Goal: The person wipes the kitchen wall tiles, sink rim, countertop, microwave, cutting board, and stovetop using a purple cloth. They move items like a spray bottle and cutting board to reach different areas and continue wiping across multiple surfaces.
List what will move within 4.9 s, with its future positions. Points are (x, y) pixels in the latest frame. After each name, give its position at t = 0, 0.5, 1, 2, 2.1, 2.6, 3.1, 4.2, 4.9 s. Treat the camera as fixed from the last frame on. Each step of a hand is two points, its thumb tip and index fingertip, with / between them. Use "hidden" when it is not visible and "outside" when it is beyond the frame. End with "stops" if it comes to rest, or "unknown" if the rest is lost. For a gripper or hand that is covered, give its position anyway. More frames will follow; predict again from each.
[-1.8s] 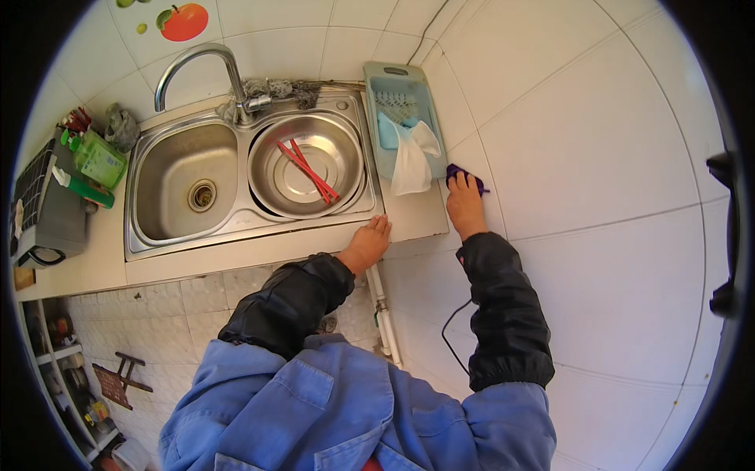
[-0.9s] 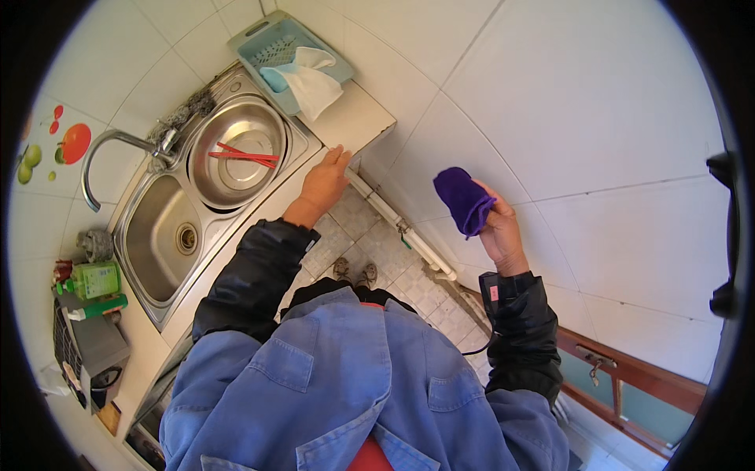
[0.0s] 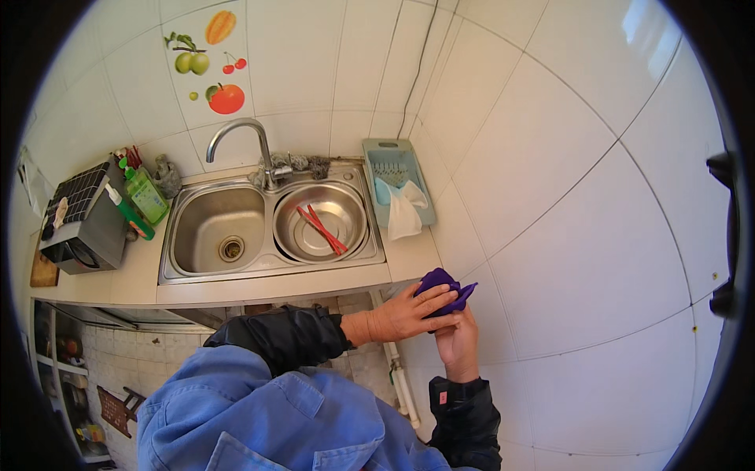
purple cloth: (445, 291) (417, 197) (393, 22) (389, 66) (374, 88) (349, 30) (370, 116) (353, 106) (366, 65)
left hand: (428, 322)/(457, 317) (400, 210)/(422, 191) (388, 32)/(397, 15) (382, 83)/(396, 76) (365, 104)/(377, 97) (351, 46)/(369, 33) (362, 129)/(372, 125) (356, 119)/(365, 109) (371, 82)/(383, 70)
right hand: (456, 304)/(449, 286) (485, 326)/(493, 306) (535, 306)/(543, 295) (522, 292)/(522, 274) (522, 296)/(522, 278) (526, 301)/(526, 284) stops

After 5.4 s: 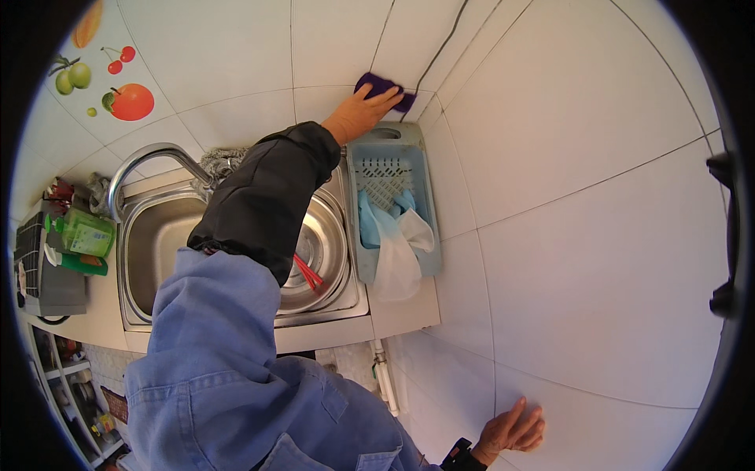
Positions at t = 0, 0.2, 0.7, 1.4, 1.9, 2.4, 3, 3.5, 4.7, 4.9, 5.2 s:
purple cloth: (385, 92) (376, 101) (374, 90) outside hidden (136, 33) hidden hidden hidden hidden hidden
left hand: (373, 113)/(385, 103) (367, 120)/(379, 111) (364, 111)/(375, 102) outside unknown
right hand: (520, 412)/(526, 400) (520, 413)/(525, 400) (519, 412)/(525, 400) (515, 409)/(524, 395) (514, 406)/(526, 391) (512, 400)/(525, 384) (509, 374)/(525, 367) (507, 366)/(523, 364) (506, 362)/(524, 361) (502, 356)/(522, 355) (502, 353)/(521, 352)

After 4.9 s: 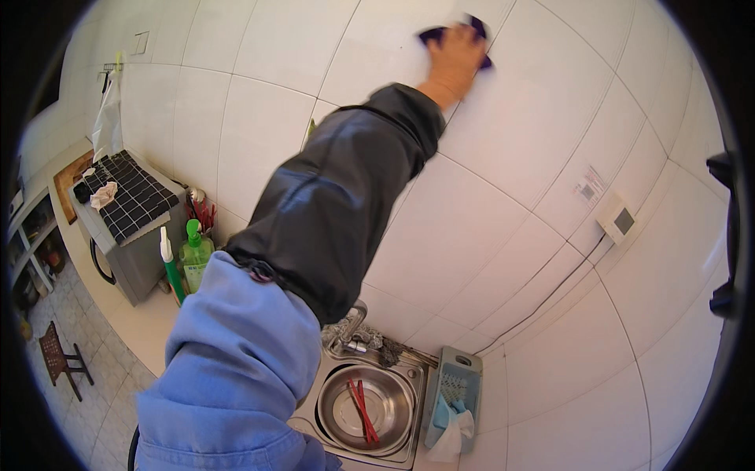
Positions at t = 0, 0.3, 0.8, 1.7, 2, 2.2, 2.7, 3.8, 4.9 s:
purple cloth: (458, 42) (459, 39) (430, 111) (404, 195) (443, 210) (439, 270) (471, 243) (506, 257) (330, 133)
left hand: (464, 65)/(480, 44) (463, 59)/(483, 43) (422, 123)/(451, 112) (399, 213)/(424, 202) (442, 229)/(464, 217) (429, 287)/(446, 281) (465, 264)/(486, 256) (498, 280)/(515, 273) (335, 154)/(349, 125)
right hand: outside outside outside outside outside outside outside outside (481, 423)/(483, 409)

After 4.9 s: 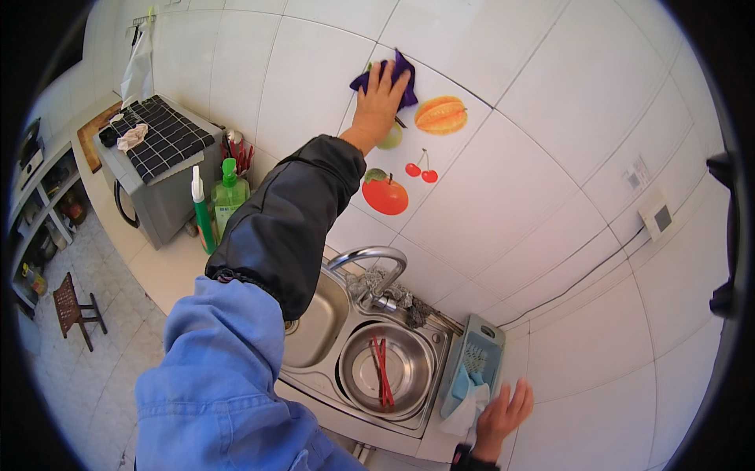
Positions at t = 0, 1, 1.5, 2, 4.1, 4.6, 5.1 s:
purple cloth: (386, 80) (445, 44) (398, 127) (422, 132) (450, 303) (473, 285) (409, 343)
left hand: (389, 101)/(407, 73) (435, 58)/(464, 46) (393, 140)/(419, 130) (418, 139)/(433, 112) unknown
right hand: (503, 398)/(508, 384) (495, 175)/(517, 150) (493, 179)/(507, 151) (410, 164)/(411, 125) (453, 296)/(459, 301) (477, 277)/(488, 278) (413, 346)/(434, 321)

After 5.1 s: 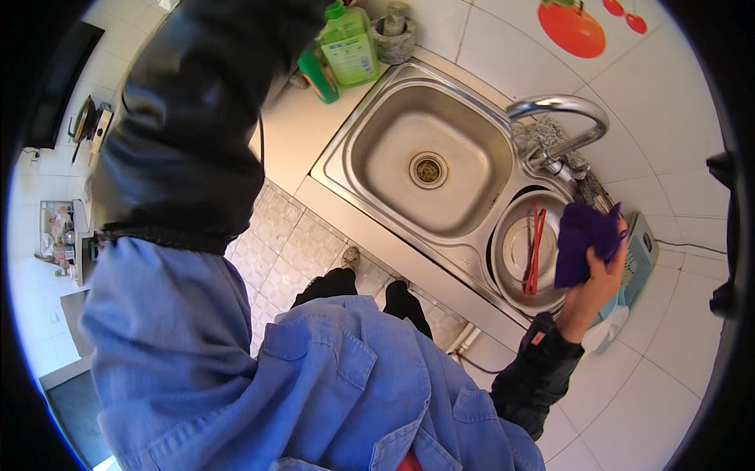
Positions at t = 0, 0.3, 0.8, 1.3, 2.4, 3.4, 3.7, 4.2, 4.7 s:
purple cloth: (586, 241) (503, 245) (453, 175) (523, 116) (560, 135) (494, 90) (494, 98) (500, 103) (501, 104)
left hand: outside (318, 114)/(328, 100) (291, 146)/(288, 130) stops
right hand: (591, 249)/(620, 221) (504, 250)/(530, 214) (458, 174)/(477, 155) (522, 107)/(537, 115) (560, 134)/(570, 137) (496, 88)/(504, 89) (503, 98)/(507, 101) (508, 103)/(513, 107) (506, 102)/(513, 106)

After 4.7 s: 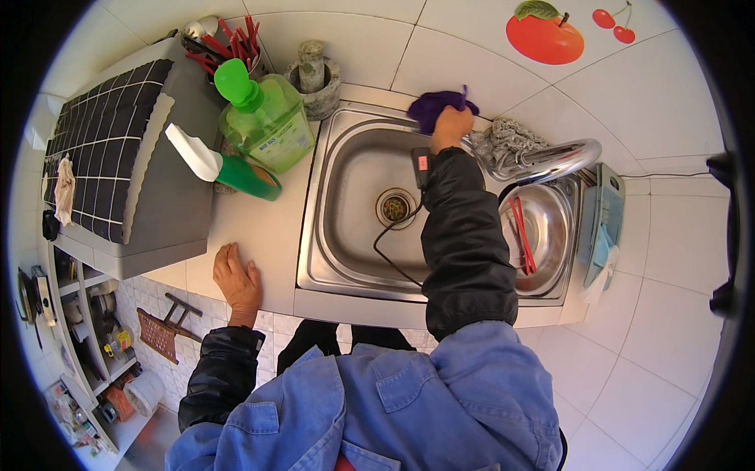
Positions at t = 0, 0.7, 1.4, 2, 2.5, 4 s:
purple cloth: (440, 108) (479, 117) (487, 116) (462, 104) (423, 90) hidden
right hand: (445, 105)/(452, 106) (483, 117)/(489, 113) (492, 121)/(498, 117) (452, 112)/(467, 106) (421, 95)/(439, 86) unknown

